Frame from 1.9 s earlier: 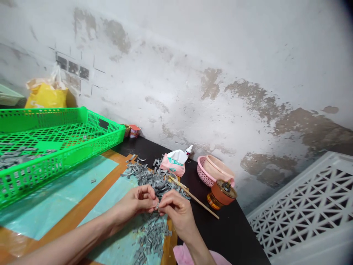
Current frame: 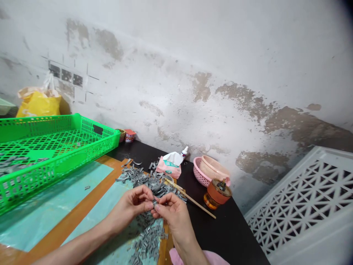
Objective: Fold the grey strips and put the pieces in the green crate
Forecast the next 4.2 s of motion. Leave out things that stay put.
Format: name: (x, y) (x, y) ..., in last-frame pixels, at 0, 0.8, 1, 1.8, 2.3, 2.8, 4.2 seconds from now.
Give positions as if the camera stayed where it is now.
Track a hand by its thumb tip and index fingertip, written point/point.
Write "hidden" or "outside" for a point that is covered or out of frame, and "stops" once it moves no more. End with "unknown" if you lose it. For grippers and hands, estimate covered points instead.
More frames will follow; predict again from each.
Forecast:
grey strip: (155, 202) (156, 203) (157, 204) (156, 209) (155, 211) (156, 209) (154, 204)
left hand: (157, 204)/(152, 203) (156, 204)/(158, 202) (158, 205)/(157, 204) (157, 208)/(159, 208) (159, 209)/(160, 210) (158, 208)/(155, 212) (154, 202)/(154, 203)
right hand: (154, 205)/(161, 205) (156, 206)/(164, 197) (157, 206)/(164, 196) (157, 208)/(164, 196) (155, 211)/(163, 203) (158, 209)/(165, 203) (157, 210)/(162, 207)

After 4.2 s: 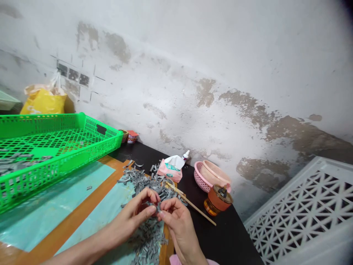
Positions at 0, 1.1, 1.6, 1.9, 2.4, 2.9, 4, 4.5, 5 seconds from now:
left hand: (158, 205)/(158, 206) (160, 196)/(154, 204) unknown
right hand: (160, 214)/(165, 211) (157, 202)/(157, 202) (160, 203)/(157, 188) (150, 205)/(145, 197) (166, 195)/(166, 194) (168, 193)/(168, 191) (167, 195)/(166, 194) stops

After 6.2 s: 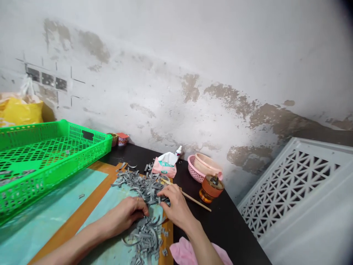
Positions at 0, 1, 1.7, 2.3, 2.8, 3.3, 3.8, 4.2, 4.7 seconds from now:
grey strip: (162, 198) (157, 206) (147, 202) (147, 204) (147, 207) (146, 208) (147, 211) stops
left hand: (145, 213)/(149, 220) (131, 208)/(132, 212) (145, 199)/(142, 198) (146, 204)/(144, 203) (147, 209)/(147, 202) (147, 206)/(145, 205) (148, 208)/(144, 207) (149, 211)/(145, 211) (150, 210)/(145, 211)
right hand: (163, 202)/(157, 197) (156, 210)/(156, 210) (146, 208)/(148, 206) (147, 209)/(150, 206) (148, 211)/(151, 203) (147, 208)/(150, 206) (150, 216)/(150, 214) (149, 214)/(152, 213) (146, 215)/(150, 214)

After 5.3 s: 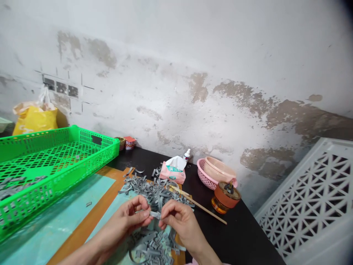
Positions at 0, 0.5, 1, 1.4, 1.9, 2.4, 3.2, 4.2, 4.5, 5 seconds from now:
grey strip: (155, 215) (155, 213) (155, 222) (155, 222) (156, 220) (156, 223) (155, 227) (154, 222) (155, 220) (154, 219)
left hand: (153, 212)/(149, 208) (156, 213)/(154, 215) (161, 224)/(159, 222) (161, 223)/(161, 223) (160, 223)/(158, 224) (158, 222)/(159, 222) (159, 226)/(159, 227) (157, 221)/(159, 224) (159, 217)/(160, 221) (154, 216)/(158, 221)
right hand: (161, 218)/(162, 220) (158, 218)/(158, 211) (158, 224)/(158, 221) (154, 226)/(161, 218) (155, 225)/(161, 213) (157, 226)/(163, 211) (156, 230)/(164, 217) (156, 222)/(162, 213) (157, 219)/(163, 216) (155, 220)/(162, 211)

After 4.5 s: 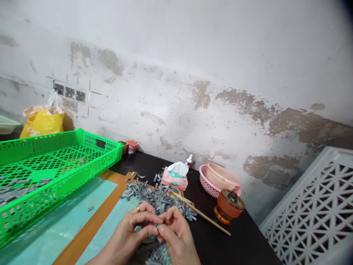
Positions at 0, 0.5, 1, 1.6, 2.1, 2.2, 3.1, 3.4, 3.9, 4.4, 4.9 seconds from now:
left hand: (162, 225)/(163, 229) (157, 224)/(161, 229) (161, 226)/(162, 231) (156, 226)/(160, 232) (154, 226)/(156, 233) (154, 227)/(154, 234) (151, 230)/(153, 236) (153, 227)/(154, 232) (155, 213)/(152, 216) (157, 217)/(153, 228) (161, 218)/(156, 230)
right hand: (160, 226)/(165, 224) (159, 228)/(165, 219) (159, 229)/(167, 224) (163, 224)/(171, 219) (160, 226)/(168, 221) (160, 227)/(167, 221) (161, 231)/(160, 225) (163, 230)/(156, 231) (165, 227)/(161, 227) (155, 226)/(157, 221) (157, 227)/(159, 225)

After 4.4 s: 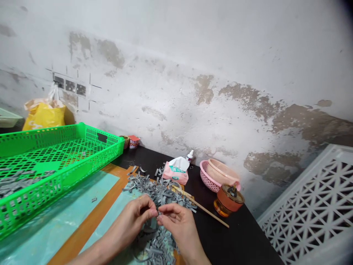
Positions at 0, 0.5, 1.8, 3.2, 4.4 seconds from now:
grey strip: hidden hidden (164, 219) (166, 211) (166, 228)
right hand: (156, 217)/(158, 212) (158, 218)/(160, 216) (164, 233)/(168, 224) (168, 212)/(171, 209) (171, 235)/(167, 233)

